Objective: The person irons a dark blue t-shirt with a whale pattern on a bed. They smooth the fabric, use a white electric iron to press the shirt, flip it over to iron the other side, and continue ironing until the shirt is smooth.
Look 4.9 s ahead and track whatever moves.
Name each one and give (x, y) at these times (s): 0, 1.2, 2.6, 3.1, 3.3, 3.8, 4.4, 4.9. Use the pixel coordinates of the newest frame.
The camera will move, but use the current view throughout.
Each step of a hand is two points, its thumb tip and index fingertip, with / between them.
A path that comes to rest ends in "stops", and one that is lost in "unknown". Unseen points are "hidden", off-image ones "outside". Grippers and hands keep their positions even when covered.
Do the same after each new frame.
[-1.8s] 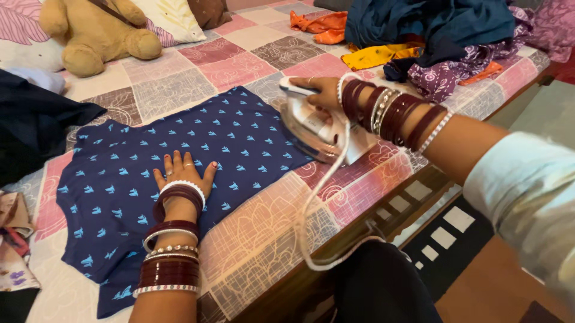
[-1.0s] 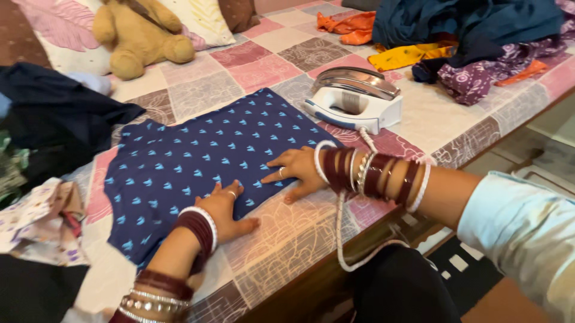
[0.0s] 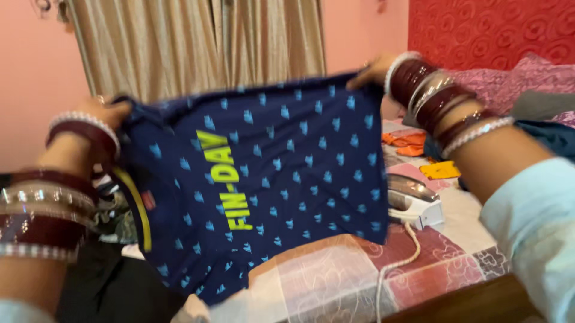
dark blue patterned t-shirt: (261, 179) (281, 264) (285, 253) (282, 239) stops
left hand: (133, 107)/(120, 110) (215, 220)/(210, 211) outside/(250, 311) (264, 267)/(247, 249) (232, 259)/(209, 246) (258, 237)/(243, 222) (246, 231)/(228, 218) (247, 231)/(231, 218)
right hand: (352, 92)/(366, 87) (337, 184)/(339, 179) (396, 260)/(368, 242) (300, 259)/(300, 234) (330, 234)/(338, 212) (320, 214)/(321, 202) (325, 182)/(322, 172) (305, 215)/(314, 199)

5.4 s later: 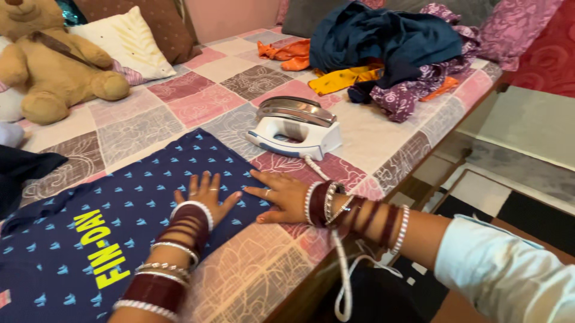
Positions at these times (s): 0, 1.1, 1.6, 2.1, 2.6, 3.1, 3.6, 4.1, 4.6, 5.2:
dark blue patterned t-shirt: (130, 229) (130, 229) (130, 229) (130, 229) (130, 229) (139, 243) (139, 246) (122, 247) (153, 241) (151, 239)
white electric iron: (295, 128) (303, 124) (252, 162) (215, 186) (188, 138) (168, 169) (80, 189) (127, 195) (125, 191) (124, 190)
left hand: (241, 195)/(215, 173) (263, 188)/(238, 168) (180, 163)/(184, 162) (106, 231)/(87, 216) (57, 229)/(36, 219) (26, 245)/(25, 238) (25, 247)/(9, 230) (39, 222)/(28, 209) (55, 185)/(37, 174) (86, 193)/(91, 170)
right hand: (261, 223)/(245, 188) (283, 153)/(283, 140) (236, 139)/(235, 119) (210, 167)/(184, 139) (190, 111)/(194, 100) (170, 153)/(157, 136) (74, 181)/(72, 160) (122, 181)/(113, 159) (124, 175)/(112, 154) (115, 182)/(89, 157)

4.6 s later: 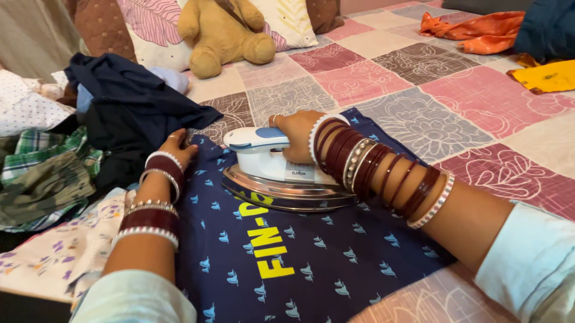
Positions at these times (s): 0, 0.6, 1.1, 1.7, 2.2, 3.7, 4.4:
dark blue patterned t-shirt: (292, 233) (300, 234) (278, 241) stops
white electric iron: (283, 172) (284, 172) (275, 175) (202, 156) (212, 165) (232, 188) (243, 200)
left hand: (196, 144)/(183, 130) (222, 158)/(229, 135) (178, 176)/(162, 181) (168, 188)/(163, 190) (169, 191)/(160, 190) (165, 205)/(150, 193) (163, 201)/(164, 199)
right hand: (283, 153)/(271, 126) (274, 159)/(252, 125) (261, 160)/(234, 127) (190, 134)/(199, 118) (190, 145)/(192, 128) (220, 172)/(187, 140) (225, 178)/(195, 145)

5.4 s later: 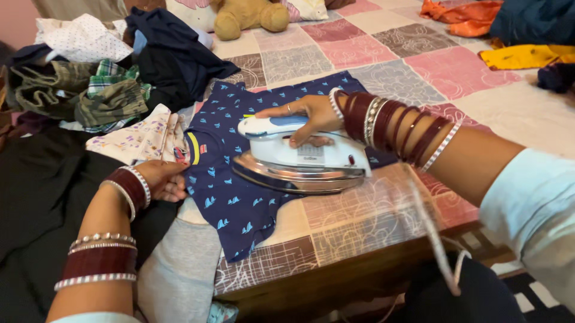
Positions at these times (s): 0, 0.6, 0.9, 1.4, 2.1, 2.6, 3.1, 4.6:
dark blue patterned t-shirt: (238, 148) (291, 135) stops
white electric iron: (301, 157) (246, 171) (312, 158) (283, 148) (293, 106) (323, 117) (308, 100) (354, 82)
left hand: (184, 166)/(181, 179) (97, 136)/(138, 142) (147, 138)/(164, 149) (198, 115)/(206, 123) (238, 98)/(246, 105) (264, 111)/(259, 114) (284, 130)/(265, 113) (306, 100)/(284, 94)
right hand: (293, 149)/(259, 115) (231, 162)/(192, 135) (297, 144)/(265, 108) (262, 124)/(256, 89) (288, 82)/(276, 53) (320, 96)/(302, 65) (312, 78)/(299, 50) (354, 60)/(347, 33)

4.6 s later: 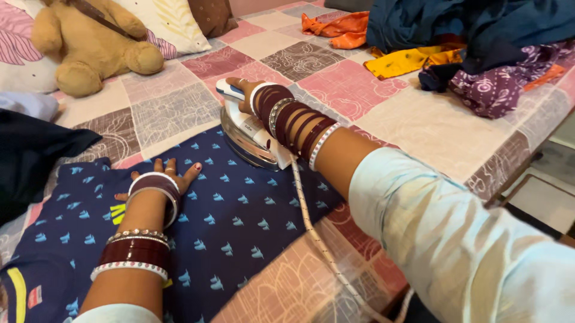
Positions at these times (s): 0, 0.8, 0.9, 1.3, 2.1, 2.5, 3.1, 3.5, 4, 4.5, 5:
white electric iron: (252, 130) (265, 119) (267, 119) (280, 147) (207, 214) (200, 251) (244, 204) (280, 180) (295, 156) (304, 185) (175, 292)
left hand: (200, 164)/(172, 159) (201, 169)/(173, 158) (206, 180)/(177, 166) (168, 231)/(137, 207) (116, 238)/(96, 222) (106, 209)/(108, 206) (187, 193)/(181, 182) (211, 190)/(193, 182) (260, 209)/(222, 186) (205, 230)/(207, 221) (49, 269)/(40, 259)
right hand: (244, 107)/(229, 78) (258, 101)/(242, 69) (269, 111)/(249, 72) (283, 143)/(242, 104) (174, 208)/(157, 150) (156, 230)/(144, 174) (231, 171)/(205, 134) (267, 158)/(240, 120) (294, 142)/(296, 136) (313, 177)/(272, 144) (180, 278)/(113, 258)

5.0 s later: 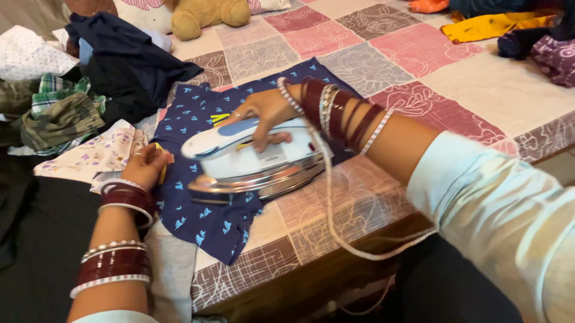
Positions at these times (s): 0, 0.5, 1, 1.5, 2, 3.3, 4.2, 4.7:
white electric iron: (256, 163) (244, 170) (237, 168) (215, 157) (260, 137) (198, 110) (195, 117) (226, 102)
left hand: (165, 149)/(156, 146) (113, 137)/(154, 142) (91, 144)/(144, 141) (91, 150)/(130, 139) (146, 141)/(156, 145) (172, 135)/(154, 132) (150, 106)/(127, 106) (197, 133)/(176, 123)
right hand: (262, 151)/(218, 133) (250, 162)/(207, 150) (241, 150)/(205, 131) (215, 138)/(161, 113) (261, 121)/(213, 89) (197, 98)/(163, 71) (189, 102)/(151, 77) (214, 82)/(188, 57)

